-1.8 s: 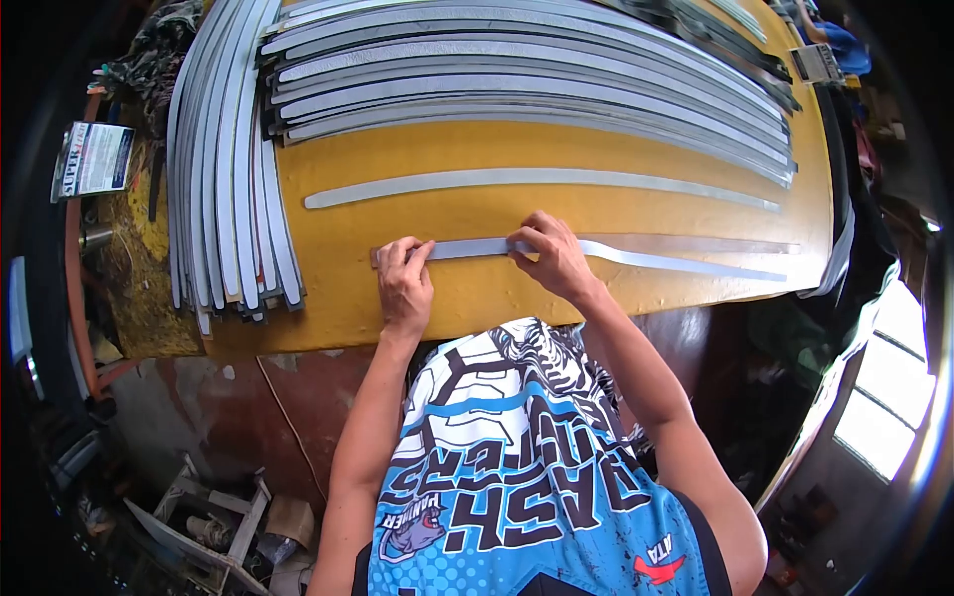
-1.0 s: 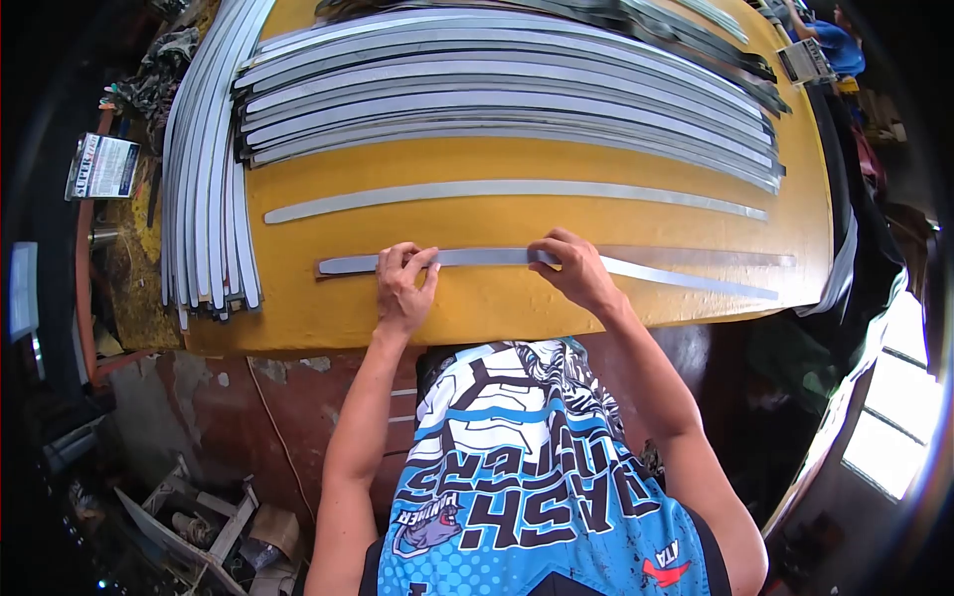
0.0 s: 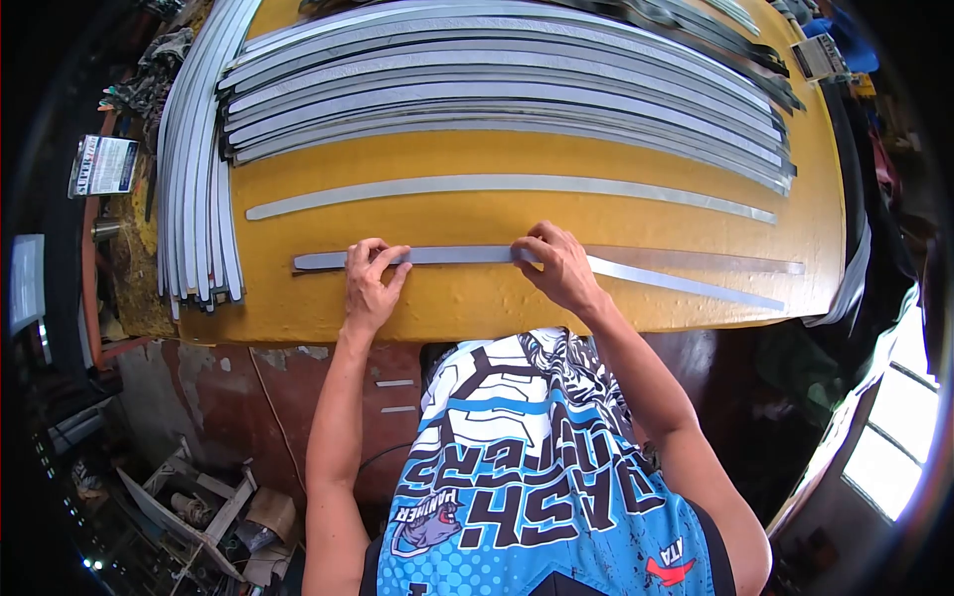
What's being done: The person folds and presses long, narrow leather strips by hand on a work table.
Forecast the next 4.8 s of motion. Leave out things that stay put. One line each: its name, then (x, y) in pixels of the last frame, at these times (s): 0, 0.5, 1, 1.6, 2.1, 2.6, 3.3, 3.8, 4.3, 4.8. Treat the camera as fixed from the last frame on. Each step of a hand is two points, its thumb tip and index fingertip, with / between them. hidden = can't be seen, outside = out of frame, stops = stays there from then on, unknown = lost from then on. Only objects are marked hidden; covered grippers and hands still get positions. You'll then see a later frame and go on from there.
left hand: (407, 265)/(402, 249) (406, 266)/(402, 249) (406, 266)/(403, 249) (406, 267)/(404, 249) (518, 290)/(496, 244) (510, 265)/(502, 246) (510, 264)/(510, 247) (509, 264)/(509, 248) (512, 266)/(523, 248) (511, 266)/(525, 247)
right hand: (521, 262)/(519, 251) (522, 261)/(521, 249) (523, 262)/(521, 247) (522, 261)/(521, 250) (520, 261)/(519, 248) (619, 269)/(623, 255) stops

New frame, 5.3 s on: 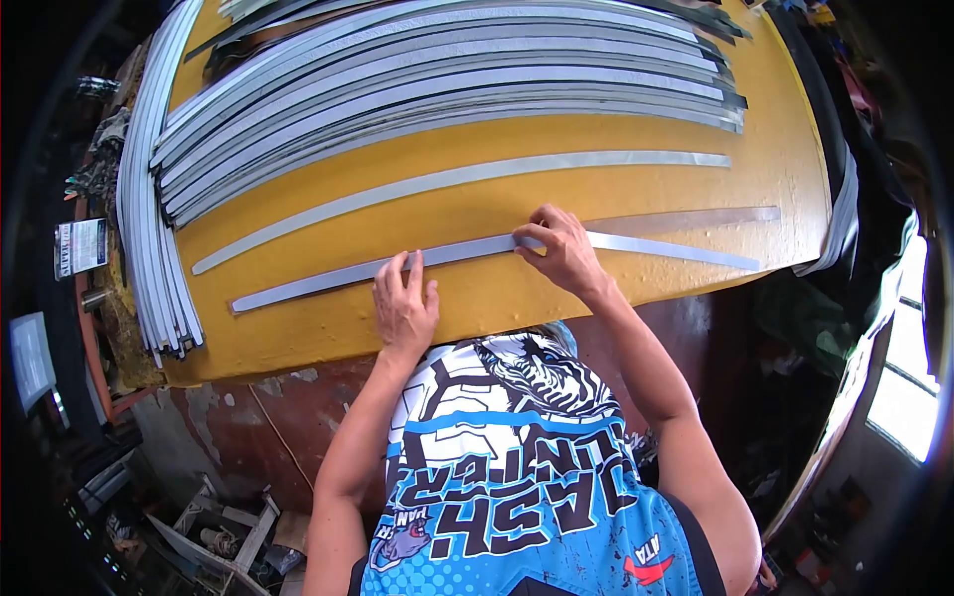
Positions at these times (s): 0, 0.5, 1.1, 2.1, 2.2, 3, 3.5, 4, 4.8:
long light gray leather strip: (496, 244) (524, 240) (533, 238) (522, 240) (524, 240) (527, 240) (543, 238) (557, 236) (556, 235)
left hand: (428, 284)/(419, 255) (514, 257)/(508, 235) (516, 251)/(509, 237) (516, 251)/(510, 237) (515, 251)/(510, 237) (523, 259)/(531, 238) (586, 240)/(588, 228) (599, 237)/(592, 223) (599, 236)/(590, 225)
right hand: (520, 250)/(519, 238) (523, 250)/(524, 234) (603, 241)/(604, 226) (602, 238)/(601, 227) (602, 238)/(601, 228) (599, 237)/(598, 229) (608, 240)/(606, 216) (671, 234)/(672, 219) (667, 230)/(667, 219)

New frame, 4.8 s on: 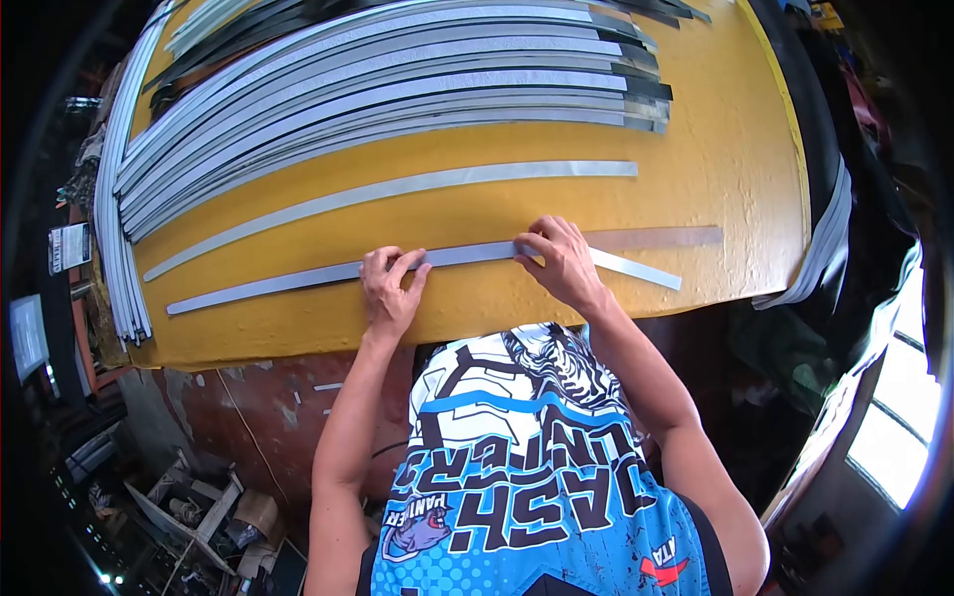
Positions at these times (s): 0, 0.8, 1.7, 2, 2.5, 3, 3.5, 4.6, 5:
long light gray leather strip: (370, 268) (371, 268) (391, 264) (399, 263) (402, 263) (402, 263) (409, 262) (441, 257) (443, 257)
left hand: (427, 267)/(418, 254) (428, 269)/(427, 253) (514, 259)/(511, 243) (517, 260)/(511, 244) (516, 260)/(511, 245) (516, 260)/(511, 244) (564, 265)/(566, 243) (580, 251)/(578, 237) (580, 252)/(582, 236)
right hand: (520, 258)/(520, 245) (519, 258)/(518, 245) (588, 255)/(590, 239) (589, 255)/(587, 235) (587, 254)/(585, 239) (586, 253)/(584, 239) (585, 252)/(583, 237) (645, 247)/(645, 235) (645, 247)/(645, 234)

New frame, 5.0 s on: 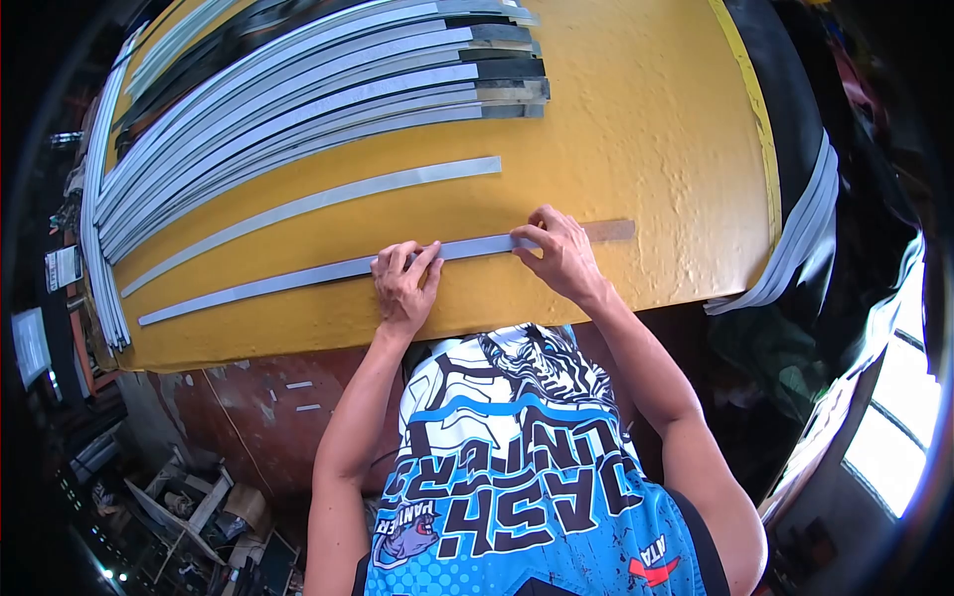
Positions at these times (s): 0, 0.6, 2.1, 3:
long light gray leather strip: (288, 282) (287, 282) (317, 273) (325, 272)
left hand: (439, 262)/(437, 246) (438, 264)/(443, 248) (519, 249)/(512, 235) (564, 244)/(559, 228)
right hand: (519, 252)/(517, 237) (519, 252)/(516, 239) (572, 245)/(571, 227) (588, 235)/(582, 218)

